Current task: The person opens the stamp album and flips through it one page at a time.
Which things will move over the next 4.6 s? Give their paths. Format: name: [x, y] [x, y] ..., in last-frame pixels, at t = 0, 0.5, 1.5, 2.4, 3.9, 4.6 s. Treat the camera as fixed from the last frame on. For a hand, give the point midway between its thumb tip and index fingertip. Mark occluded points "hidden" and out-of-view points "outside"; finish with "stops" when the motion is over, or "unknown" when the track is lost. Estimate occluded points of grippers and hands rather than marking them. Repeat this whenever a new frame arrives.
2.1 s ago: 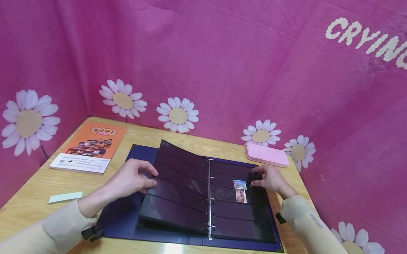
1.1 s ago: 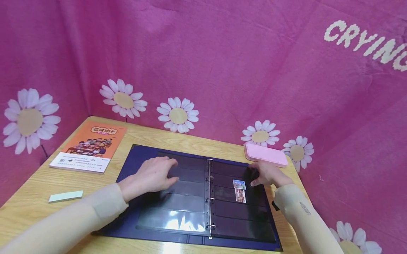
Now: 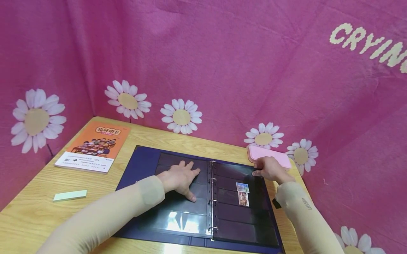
black album page with blue and brown stamps: [243, 201] [243, 200] [244, 199] [249, 188] [221, 173] [193, 184]
left hand: [201, 182] [200, 182] [200, 183] [201, 183] [239, 179] [185, 168]
right hand: [254, 170] [254, 166] [263, 178] [264, 158] [231, 143] [249, 166]

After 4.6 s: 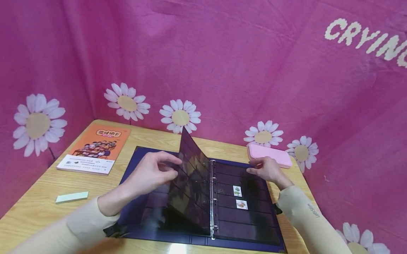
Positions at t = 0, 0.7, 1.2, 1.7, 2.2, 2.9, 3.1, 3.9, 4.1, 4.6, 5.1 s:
black album page with blue and brown stamps: [192, 183] [177, 191] [178, 185] stops
black album page with two white stamps: [243, 201] [243, 201] [243, 201] [243, 201] [243, 201] [243, 198] [243, 198] [243, 199] [243, 199] [247, 192] [247, 185]
left hand: [184, 167] [158, 189] [166, 182] [201, 182] [198, 186] stops
right hand: [249, 165] [253, 170] [252, 170] [253, 170] [252, 170] [253, 165] [254, 162] [261, 178] [262, 183] [265, 173] [262, 157]

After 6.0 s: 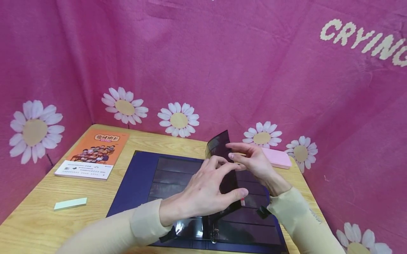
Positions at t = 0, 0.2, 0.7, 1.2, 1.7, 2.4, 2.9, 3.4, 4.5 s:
black album page with two white stamps: [223, 176] [222, 176] [205, 190] [181, 191] [178, 197] stops
black album page with red stamp: [248, 212] [248, 212] [248, 212] [248, 212] [248, 212] [248, 212] [238, 198] [233, 189] [219, 171]
left hand: [244, 178] [244, 181] [215, 169] [167, 175] [156, 188] [201, 186] [200, 188] [200, 188] [206, 168]
right hand: [230, 150] [229, 150] [242, 156] [254, 173] [253, 173] [253, 175] [254, 172] [261, 184] [229, 151]

